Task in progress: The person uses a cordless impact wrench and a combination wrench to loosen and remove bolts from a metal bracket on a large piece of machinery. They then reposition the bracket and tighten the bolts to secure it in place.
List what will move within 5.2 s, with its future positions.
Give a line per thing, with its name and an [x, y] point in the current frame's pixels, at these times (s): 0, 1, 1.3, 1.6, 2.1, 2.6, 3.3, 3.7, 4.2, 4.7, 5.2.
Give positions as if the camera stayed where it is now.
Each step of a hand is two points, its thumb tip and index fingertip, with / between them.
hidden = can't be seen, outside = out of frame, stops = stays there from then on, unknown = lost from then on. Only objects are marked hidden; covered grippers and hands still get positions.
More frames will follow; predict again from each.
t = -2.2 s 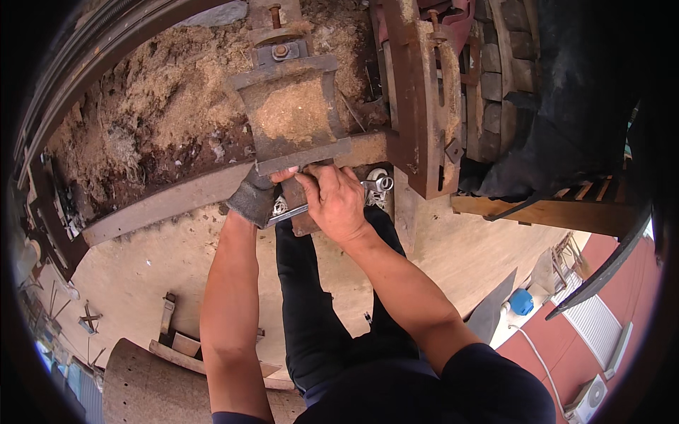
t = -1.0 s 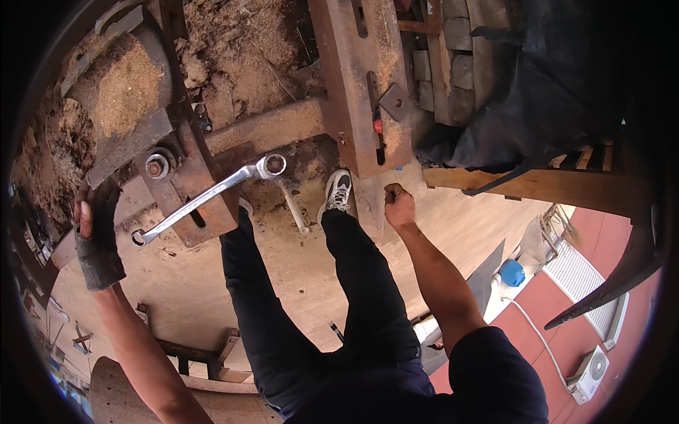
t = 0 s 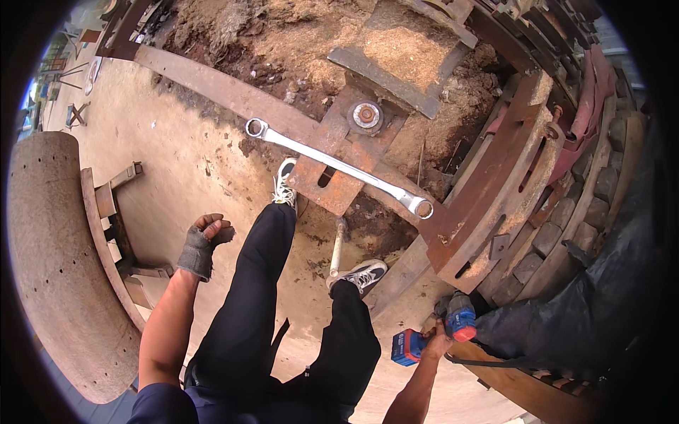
blue and red cordless impact wrench: [454, 319] [472, 209] [464, 191] [438, 209] [424, 215] [474, 180] [480, 190] [477, 200] [471, 209] [469, 193] [468, 174]
left hand: [218, 222]/[221, 215] [209, 247]/[209, 247] [215, 238]/[217, 239] [223, 226]/[226, 225] [219, 239]/[220, 239] [207, 227]/[209, 228] [211, 226]/[214, 227] [211, 232]/[213, 233] [213, 228]/[216, 229] [323, 224]/[334, 206] [413, 227]/[430, 234]
right hand: [438, 321]/[440, 324] [438, 271]/[459, 243] [448, 264]/[468, 233] [445, 268]/[475, 205] [448, 259]/[471, 207] [448, 246]/[461, 227] [447, 260]/[468, 230] [442, 258]/[451, 249] [427, 268]/[458, 241] [423, 261]/[439, 246] [412, 257]/[422, 245]

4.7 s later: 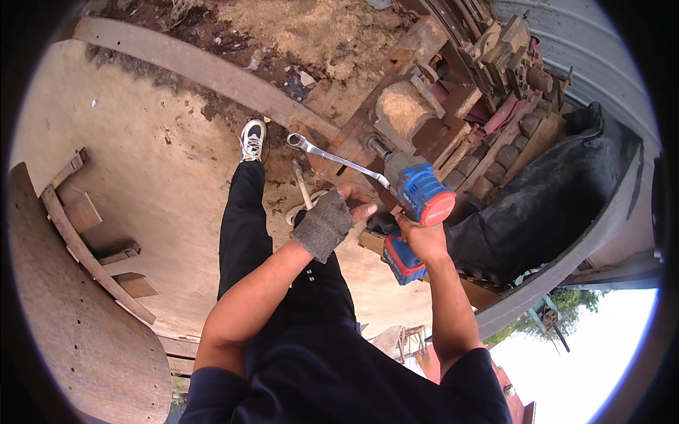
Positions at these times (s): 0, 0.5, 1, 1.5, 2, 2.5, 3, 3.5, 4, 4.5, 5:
blue and red cordless impact wrench: [419, 189] [422, 186] [419, 192] [420, 193] [420, 189] [415, 192] [418, 191] [417, 189] [432, 206] [500, 135] [479, 119]
left hand: [371, 211]/[363, 197] [402, 208]/[403, 206] [396, 213]/[411, 201] [376, 213]/[385, 202] [251, 197]/[257, 187] [227, 199]/[234, 190] [227, 199]/[234, 191] [331, 189]/[346, 165] [339, 177]/[358, 159] [340, 183]/[354, 163] [340, 185]/[354, 167]
right hand: [400, 217]/[404, 209] [399, 218]/[401, 212] [397, 222]/[411, 206] [393, 218]/[400, 208] [402, 214]/[406, 213] [411, 217]/[417, 212] [414, 218]/[420, 211] [415, 215]/[421, 208] [430, 229]/[434, 218] [481, 169]/[482, 163] [475, 148]/[476, 136]

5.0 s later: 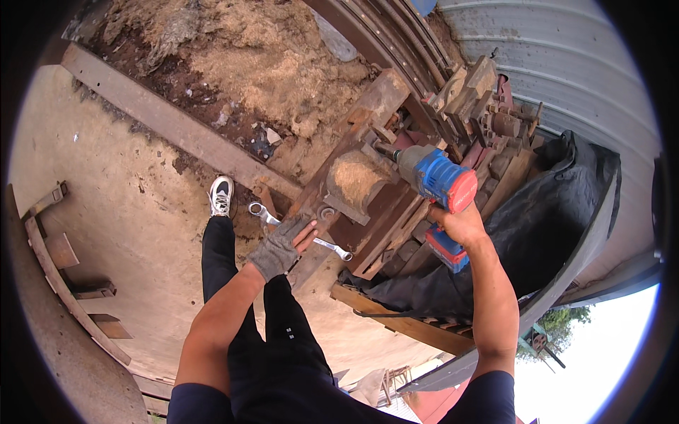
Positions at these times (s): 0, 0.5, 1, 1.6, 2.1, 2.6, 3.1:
blue and red cordless impact wrench: [438, 178] [438, 175] [434, 177] [437, 179] [437, 175] [434, 170] [475, 190]
right hand: [433, 209]/[435, 196] [436, 205]/[438, 182] [439, 201]/[435, 189] [440, 201]/[436, 191] [440, 201]/[437, 182] [444, 195]/[439, 178] [463, 227]/[473, 196]

